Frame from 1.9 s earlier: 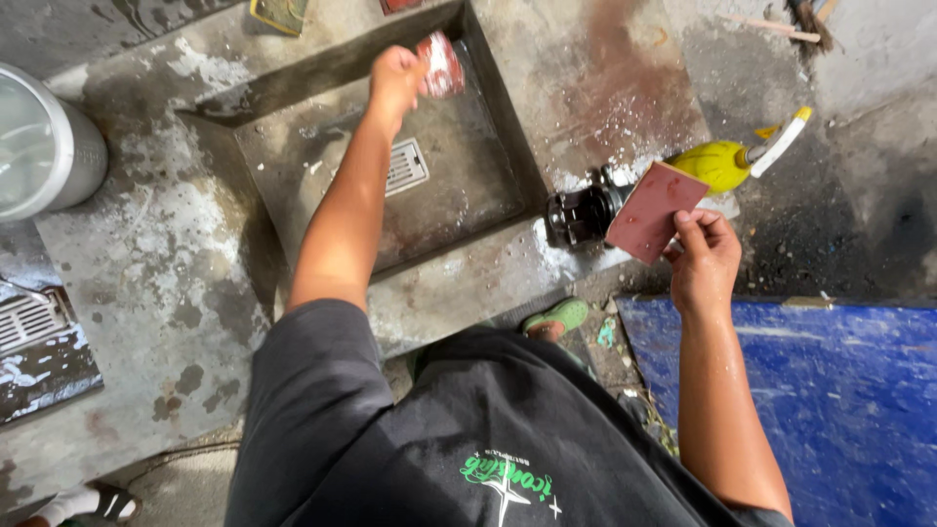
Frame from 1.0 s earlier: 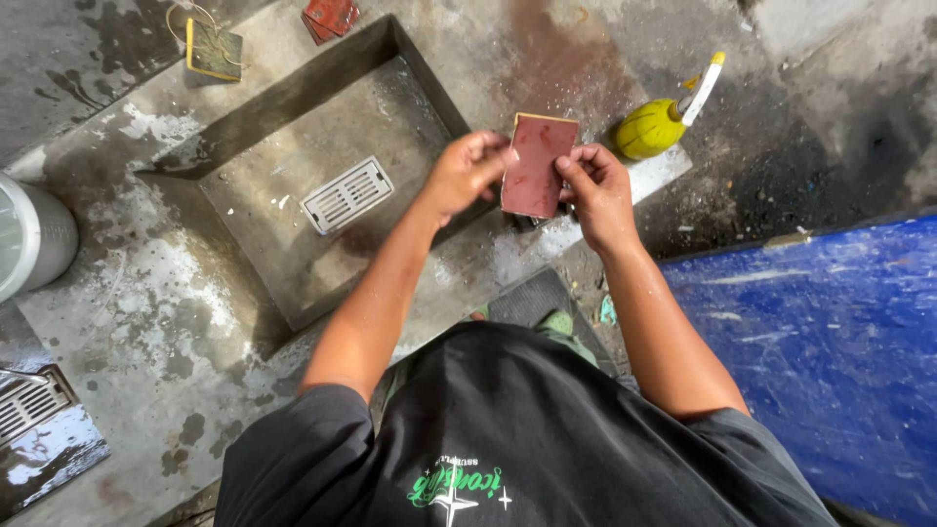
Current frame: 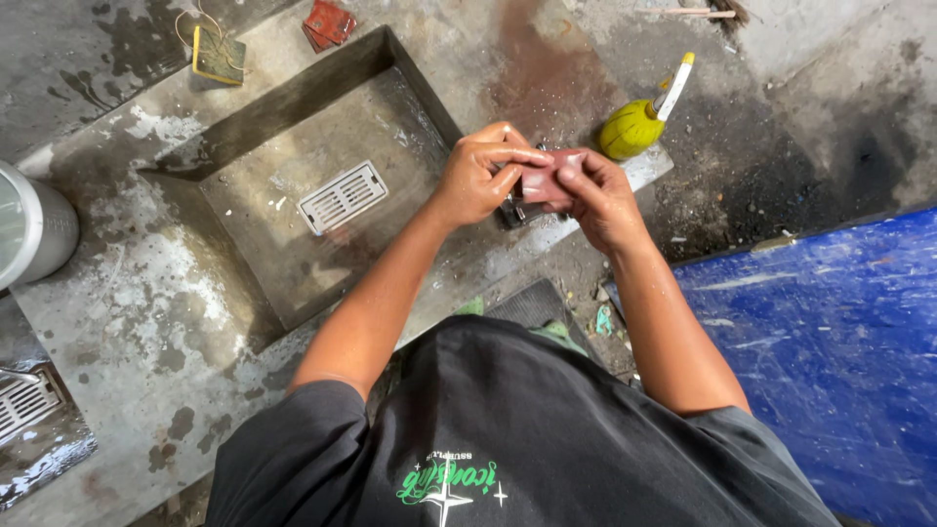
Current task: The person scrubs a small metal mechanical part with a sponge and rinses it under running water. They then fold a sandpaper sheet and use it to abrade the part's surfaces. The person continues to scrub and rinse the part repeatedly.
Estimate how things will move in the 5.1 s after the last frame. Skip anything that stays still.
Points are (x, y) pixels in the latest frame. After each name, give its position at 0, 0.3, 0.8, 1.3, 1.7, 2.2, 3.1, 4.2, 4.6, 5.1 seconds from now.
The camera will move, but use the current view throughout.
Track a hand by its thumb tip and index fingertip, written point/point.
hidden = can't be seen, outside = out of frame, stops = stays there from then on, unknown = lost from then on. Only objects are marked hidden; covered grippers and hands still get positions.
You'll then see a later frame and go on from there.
pinkish-brown sandpaper sheet: (549, 179) (546, 188) (544, 201) (545, 211) (543, 221) (547, 204) (551, 181) (546, 191) (531, 206) (534, 196)
black metal brake caliper: (530, 209) (530, 209) (530, 209) (530, 209) (530, 209) (530, 209) (530, 209) (536, 180) stops
left hand: (517, 166)/(545, 159) (519, 180)/(547, 167) (533, 187)/(536, 187) (535, 204)/(533, 199) (541, 199)/(527, 205) (540, 184)/(524, 189) (549, 193)/(537, 183) (519, 212)/(513, 152) (516, 228)/(506, 167) (518, 223)/(506, 162)
right hand: (572, 168)/(560, 154) (564, 182)/(565, 168) (564, 194)/(563, 173) (569, 190)/(570, 183) (559, 194)/(561, 191) (555, 186)/(563, 188) (568, 163)/(569, 163) (555, 206)/(555, 186) (526, 228)/(526, 207) (531, 220)/(530, 195)

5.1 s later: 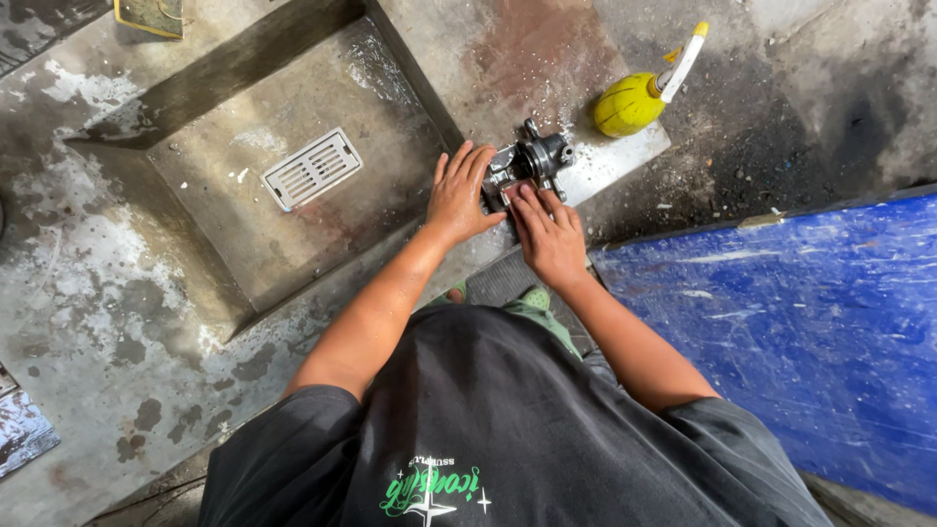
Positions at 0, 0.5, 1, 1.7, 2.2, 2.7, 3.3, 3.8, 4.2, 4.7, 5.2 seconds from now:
pinkish-brown sandpaper sheet: (520, 193) (517, 188) (514, 184) (512, 187) (521, 196) (515, 189) (470, 213) (426, 280) (419, 275) (401, 277) (405, 279)
black metal brake caliper: (526, 167) (526, 162) (532, 162) (532, 171) (538, 168) (536, 171) (466, 200) (417, 269) (421, 270) (384, 267) (384, 264)
left hand: (502, 216)/(490, 150) (503, 211)/(491, 145) (502, 216)/(492, 147) (507, 215)/(490, 143) (508, 217)/(494, 150) (507, 217)/(493, 151) (471, 236)/(441, 174) (425, 296)/(384, 245) (426, 295)/(386, 245) (405, 298)/(366, 243) (404, 297)/(369, 240)
right hand: (516, 219)/(516, 193) (518, 216)/(516, 185) (521, 217)/(512, 186) (521, 215)/(511, 189) (523, 216)/(514, 188) (519, 221)/(517, 190) (476, 239)/(465, 212) (435, 299)/(417, 278) (434, 300)/(418, 277) (412, 297)/(397, 273) (408, 298)/(394, 273)

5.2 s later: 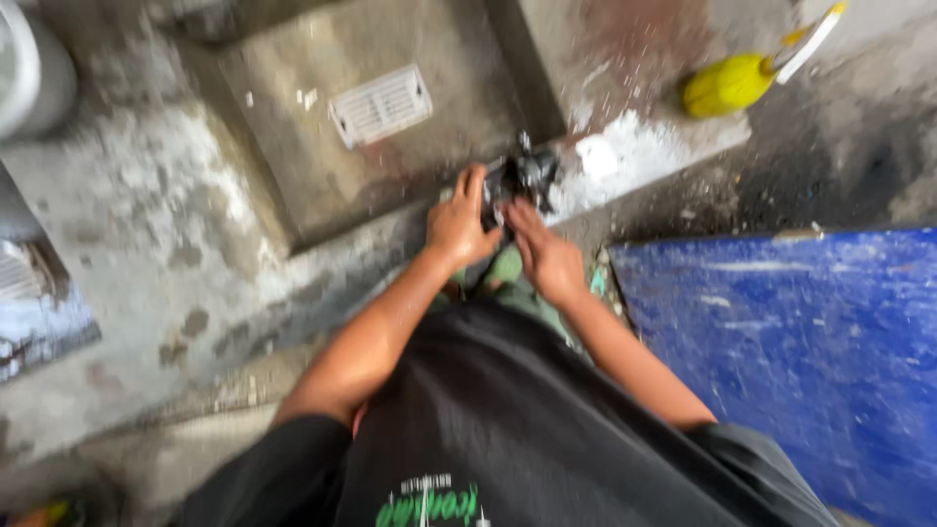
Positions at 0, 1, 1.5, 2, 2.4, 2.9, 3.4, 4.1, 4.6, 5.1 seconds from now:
pinkish-brown sandpaper sheet: (514, 209) (511, 209) (511, 212) (500, 212) (506, 224) (483, 224) (485, 231) (484, 242) (504, 243) (525, 246)
black metal brake caliper: (520, 181) (523, 186) (522, 187) (518, 193) (515, 193) (502, 206) (501, 210) (503, 218) (513, 218) (528, 220)
left hand: (499, 232)/(479, 167) (494, 232)/(483, 166) (494, 233)/(484, 167) (491, 237)/(479, 170) (488, 237)/(475, 168) (482, 253)/(458, 187) (480, 252)/(459, 189) (480, 259)/(458, 195) (490, 262)/(468, 200) (512, 257)/(488, 204)
right hand: (512, 230)/(504, 202) (511, 236)/(504, 209) (508, 235)/(501, 208) (506, 242)/(499, 216) (502, 244)/(493, 215) (493, 255)/(482, 230) (495, 261)/(482, 238) (494, 270)/(483, 246) (506, 268)/(497, 243) (532, 272)/(523, 249)

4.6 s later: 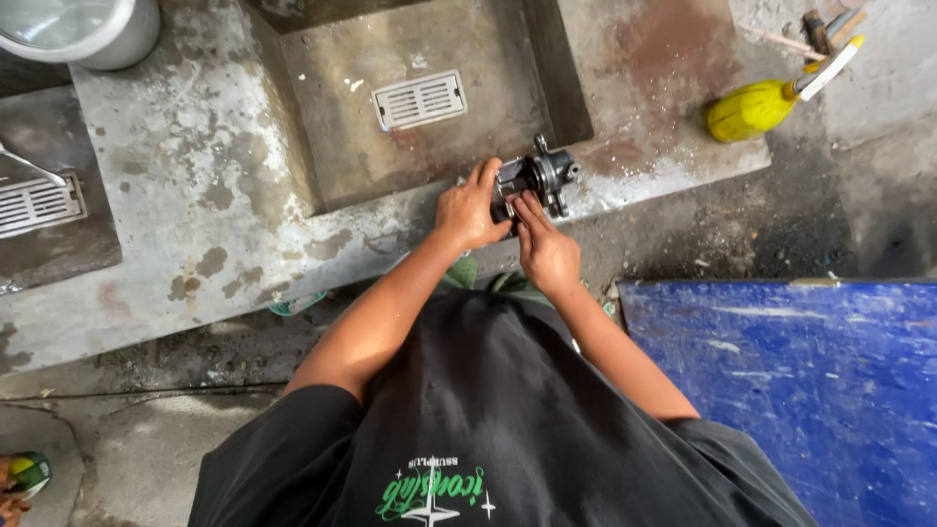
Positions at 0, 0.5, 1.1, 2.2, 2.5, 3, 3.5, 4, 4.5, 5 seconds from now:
pinkish-brown sandpaper sheet: (521, 201) (541, 209) (533, 205) (537, 197) (543, 199) (539, 197) (542, 195) (465, 214) (420, 222) (297, 245)
black metal brake caliper: (533, 180) (547, 186) (546, 194) (543, 176) (551, 184) (549, 182) (548, 176) (459, 196) (420, 204) (290, 226)
left hand: (505, 226)/(492, 161) (527, 225)/(511, 166) (524, 228)/(513, 175) (521, 215)/(509, 156) (530, 219)/(519, 162) (526, 220)/(516, 164) (527, 216)/(517, 161) (462, 237)/(425, 199) (427, 245)/(383, 211) (315, 263)/(254, 243)
right hand: (520, 226)/(514, 200) (545, 236)/(539, 212) (537, 231)/(531, 210) (541, 222)/(533, 196) (550, 223)/(541, 202) (547, 223)/(539, 201) (548, 216)/(536, 197) (484, 232)/(465, 219) (440, 239)/(420, 228) (319, 261)/(295, 250)

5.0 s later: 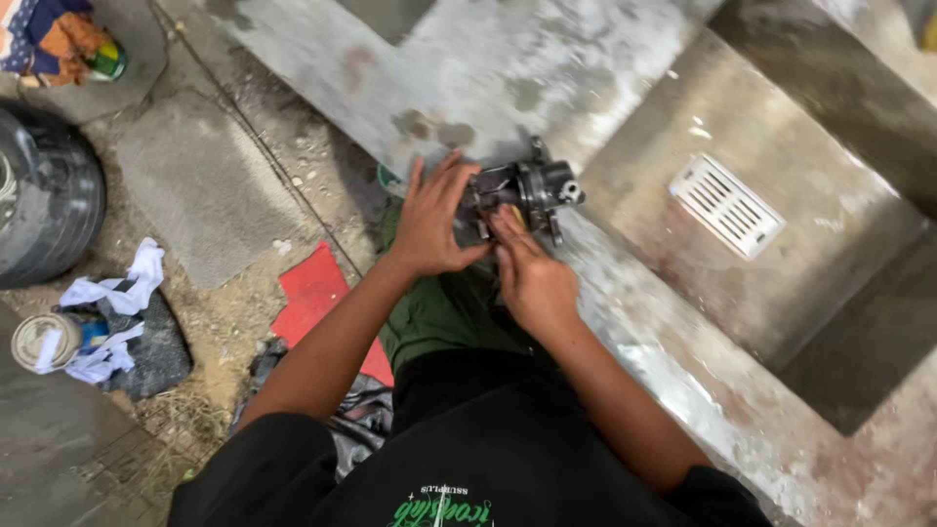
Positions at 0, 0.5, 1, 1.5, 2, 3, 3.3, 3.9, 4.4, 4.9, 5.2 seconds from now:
pinkish-brown sandpaper sheet: (507, 218) (498, 193) (495, 184) (492, 173) (408, 115) (305, 41) (283, 10) outside (273, 1) (282, 25) (277, 17)
black metal brake caliper: (521, 193) (511, 169) (510, 164) (509, 170) (430, 103) (320, 25) (316, 10) outside outside (304, 1) outside
left hand: (491, 243)/(474, 166) (481, 216)/(469, 136) (485, 212)/(468, 134) (482, 212)/(466, 132) (408, 155)/(379, 77) (317, 85)/(277, 6) (311, 78)/outside (238, 33)/outside (219, 23)/outside (285, 66)/outside (285, 71)/outside
right hand: (504, 254)/(499, 219) (492, 226)/(488, 190) (495, 223)/(489, 184) (489, 216)/(485, 180) (412, 155)/(404, 120) (309, 82)/(299, 46) (291, 57)/(277, 15) (273, 31)/outside (273, 42)/(267, 4) (275, 56)/(272, 23) (268, 52)/(263, 12)

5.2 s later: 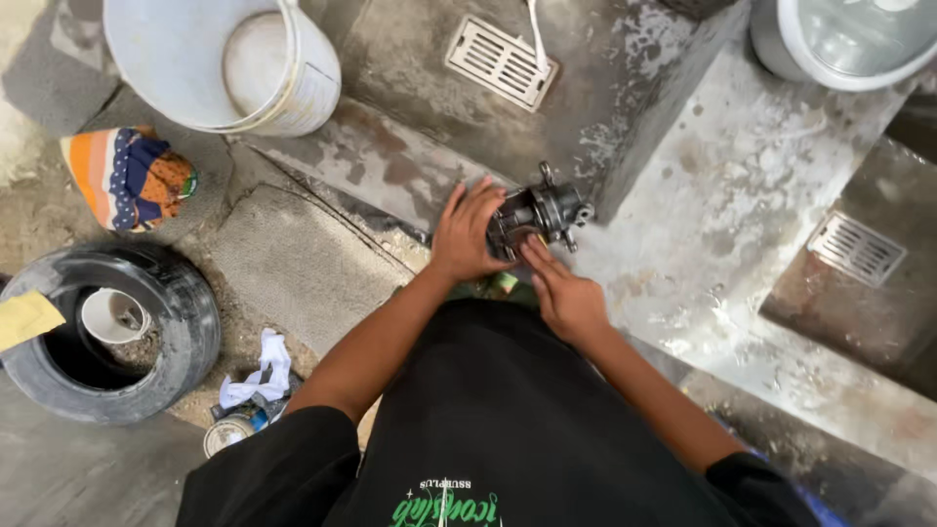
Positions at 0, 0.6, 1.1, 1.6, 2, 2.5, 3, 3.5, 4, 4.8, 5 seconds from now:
pinkish-brown sandpaper sheet: (531, 243) (517, 220) (532, 227) (534, 227) (521, 218) (533, 229) (515, 217) (533, 230) (528, 229) (522, 228) (538, 236)
black metal brake caliper: (536, 215) (527, 207) (523, 201) (528, 200) (525, 197) (524, 203) stops
left hand: (517, 264)/(501, 199) (520, 247)/(487, 196) (521, 240)/(483, 186) (517, 242)/(485, 185) (516, 243)/(482, 183) (519, 243)/(484, 186) (511, 247)/(481, 190) stops
right hand: (531, 274)/(519, 242) (529, 256)/(517, 227) (536, 256)/(520, 226) (529, 261)/(520, 231) (523, 262)/(517, 225) (527, 262)/(515, 233) (524, 255)/(515, 229) (528, 261)/(518, 234) stops

